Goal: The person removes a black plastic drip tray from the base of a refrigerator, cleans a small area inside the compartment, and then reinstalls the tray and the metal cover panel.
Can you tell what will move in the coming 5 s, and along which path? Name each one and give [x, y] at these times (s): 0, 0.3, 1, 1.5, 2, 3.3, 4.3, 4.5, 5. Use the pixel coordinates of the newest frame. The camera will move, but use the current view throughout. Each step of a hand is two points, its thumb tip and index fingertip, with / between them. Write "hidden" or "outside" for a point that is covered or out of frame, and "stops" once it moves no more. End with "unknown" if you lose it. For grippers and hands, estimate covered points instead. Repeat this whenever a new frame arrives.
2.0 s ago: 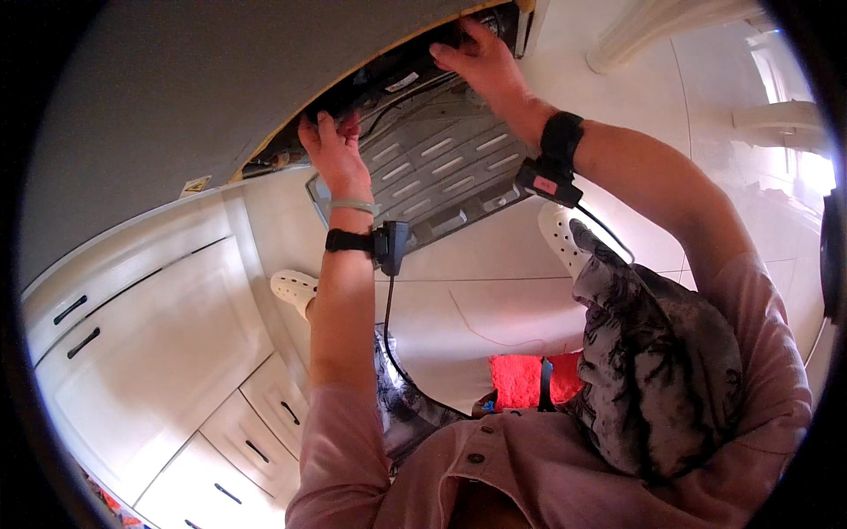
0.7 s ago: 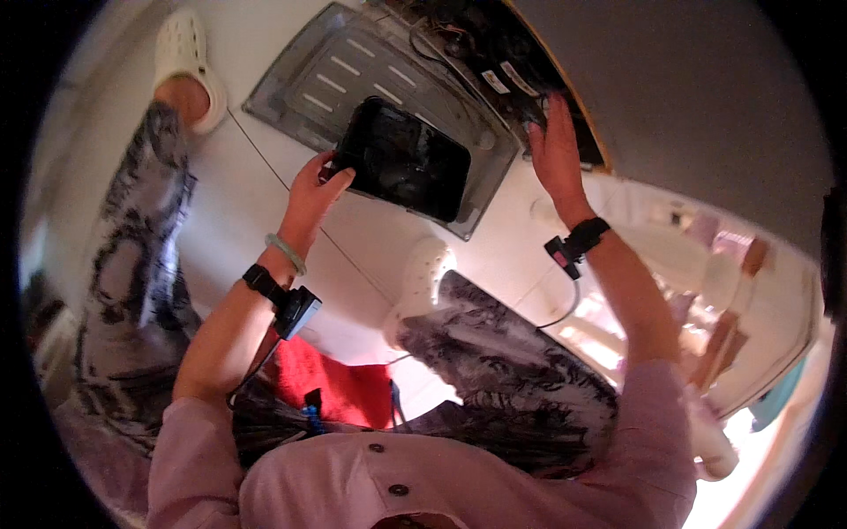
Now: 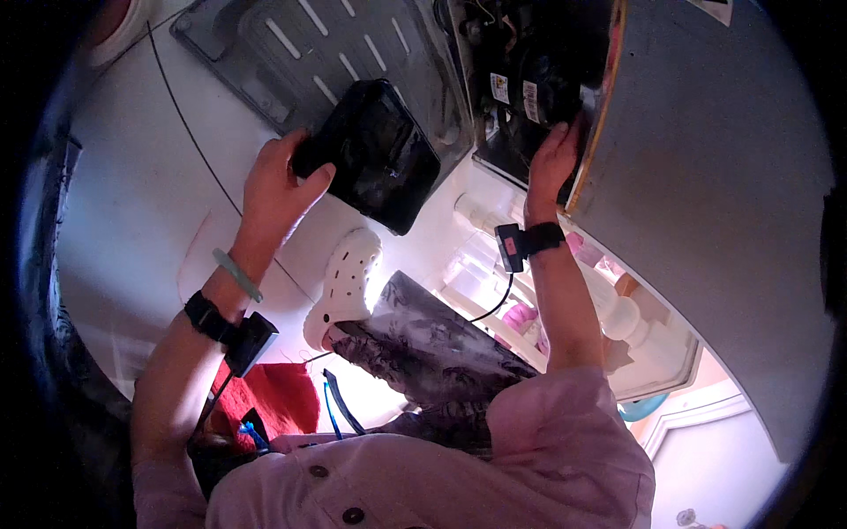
black plastic drip tray: [373, 155] [372, 156] [369, 155] [371, 157] [388, 156] [754, 434] [737, 434] stops
left hand: [323, 169]/[303, 138] [326, 173]/[306, 139] [328, 175]/[307, 137] [327, 178]/[306, 138] [322, 174]/[311, 140] [726, 451]/[746, 416] [656, 478]/[702, 484] [644, 486]/[695, 495] [678, 501]/[712, 495]
right hand: [560, 124]/[578, 112] [569, 122]/[582, 112] [582, 111]/[559, 93] [580, 118]/[569, 102] [511, 173]/[511, 169] [714, 399]/[705, 373] [645, 433]/[651, 410] [639, 430]/[647, 405] [635, 422]/[633, 410]

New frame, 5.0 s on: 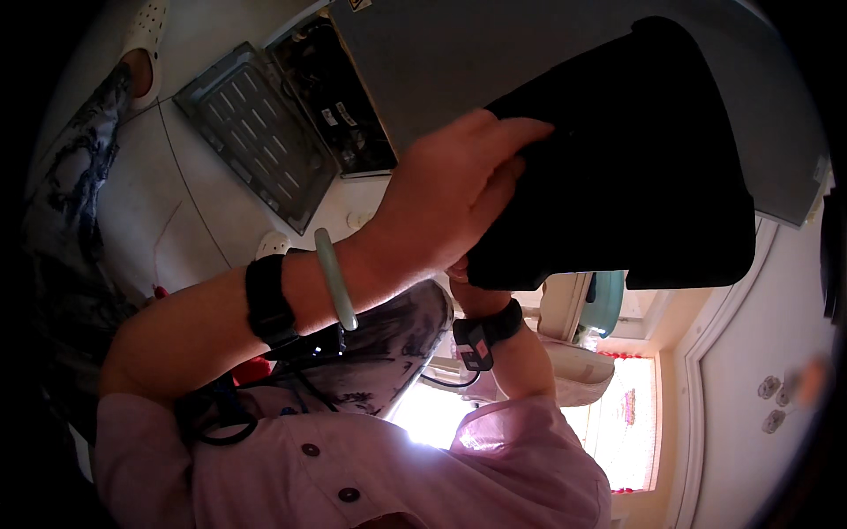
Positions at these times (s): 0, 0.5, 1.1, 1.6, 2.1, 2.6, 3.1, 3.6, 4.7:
black plastic drip tray: [622, 165] [589, 172] [365, 157] [340, 142] [342, 126] [351, 112] [364, 120] [362, 125] [357, 119]
left hand: [513, 167]/[538, 123] [509, 162]/[510, 148] [366, 162]/[368, 146] [299, 132]/[302, 131] [337, 123]/[331, 123] [351, 105]/[346, 109] [357, 98]/[350, 105] [364, 99]/[361, 104] [354, 88]/[351, 91]
right hand: [493, 223]/[470, 207] [491, 194]/[428, 215] [396, 188]/[375, 189] [378, 175]/[372, 173] [379, 157]/[378, 160] [388, 141]/[379, 142] [384, 142]/[384, 138] [372, 137]/[373, 135] [370, 129]/[374, 129]

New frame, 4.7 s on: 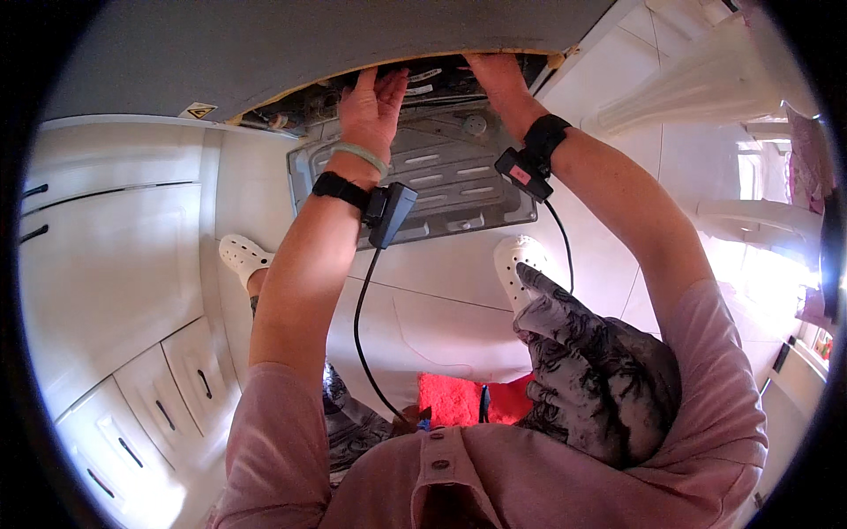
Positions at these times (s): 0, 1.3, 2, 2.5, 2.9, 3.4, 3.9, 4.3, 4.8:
black plastic drip tray: [426, 65] [423, 74] [415, 78] [413, 77] [418, 71] [407, 74] [412, 73] [415, 80] [419, 71]
left hand: [368, 66]/[377, 63] [352, 92]/[357, 94] [347, 93]/[355, 97] [349, 92]/[351, 95] [348, 85]/[355, 87] [341, 77]/[348, 81] [343, 82]/[344, 86] [354, 95]/[358, 100] [353, 81]/[354, 94]
right hand: [455, 50]/[464, 37] [471, 67]/[478, 51] [464, 71]/[473, 59] [466, 70]/[462, 60] [466, 62]/[460, 51] [465, 70]/[464, 58] [466, 69]/[466, 52] [479, 61]/[483, 59] [485, 59]/[495, 58]

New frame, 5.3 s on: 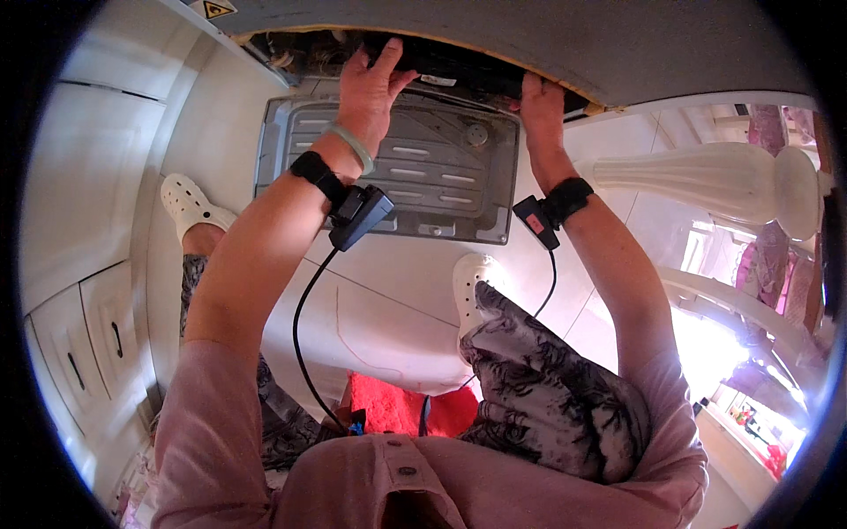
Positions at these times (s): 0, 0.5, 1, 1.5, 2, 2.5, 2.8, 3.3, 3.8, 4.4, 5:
left hand: [392, 45]/[388, 50] [389, 44]/[384, 31] [387, 38]/[385, 28] [389, 40]/[383, 30] [396, 48]/[390, 37] [394, 46]/[387, 39] [382, 54]/[377, 45] [375, 52]/[367, 47] [412, 58]/[386, 32] [396, 49]/[370, 36] [371, 58]/[349, 39]
right hand: [524, 69]/[519, 75] [486, 85]/[531, 64] [484, 81]/[517, 83] [485, 84]/[518, 84] [493, 81]/[509, 82] [491, 81]/[519, 68] [504, 90]/[527, 80] [515, 90]/[527, 83] [499, 83]/[522, 85] [493, 81]/[512, 82] [512, 91]/[528, 86]

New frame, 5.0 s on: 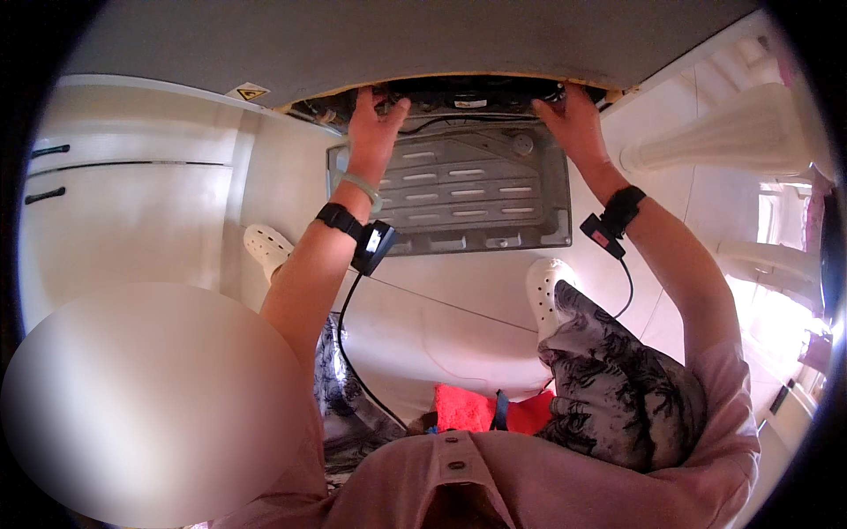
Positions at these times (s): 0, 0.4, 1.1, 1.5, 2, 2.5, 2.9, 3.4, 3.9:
gray slotted metal cover panel: [450, 186] [450, 186] [454, 193] [448, 174] [452, 112] [450, 110] [445, 112] [445, 126] [439, 205]
left hand: [404, 99]/[381, 84] [362, 201]/[353, 190] [333, 238]/[334, 239] [311, 204]/[309, 203] [284, 121]/[290, 123] [291, 115]/[293, 116] [295, 111]/[300, 115] [318, 155]/[302, 146] [361, 255]/[354, 246]
right hand: [540, 97]/[554, 87] [568, 183]/[573, 176] [571, 201]/[567, 204] [595, 170]/[584, 165] [615, 115]/[603, 116] [600, 107]/[594, 118] [604, 107]/[601, 116] [608, 154]/[608, 137] [601, 175]/[580, 158]

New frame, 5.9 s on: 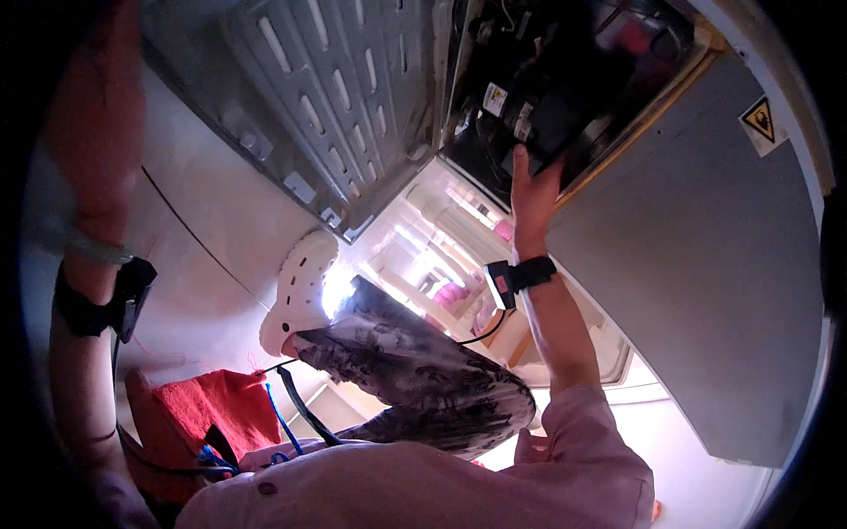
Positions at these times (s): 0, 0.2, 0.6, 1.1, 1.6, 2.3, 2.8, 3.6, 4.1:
right hand: [526, 147]/[562, 138] [540, 142]/[566, 141] [548, 135]/[568, 129] [540, 137]/[571, 127] [539, 133]/[574, 125] [537, 134]/[571, 125] [536, 134]/[564, 128] [525, 143]/[574, 138] [527, 136]/[566, 127]

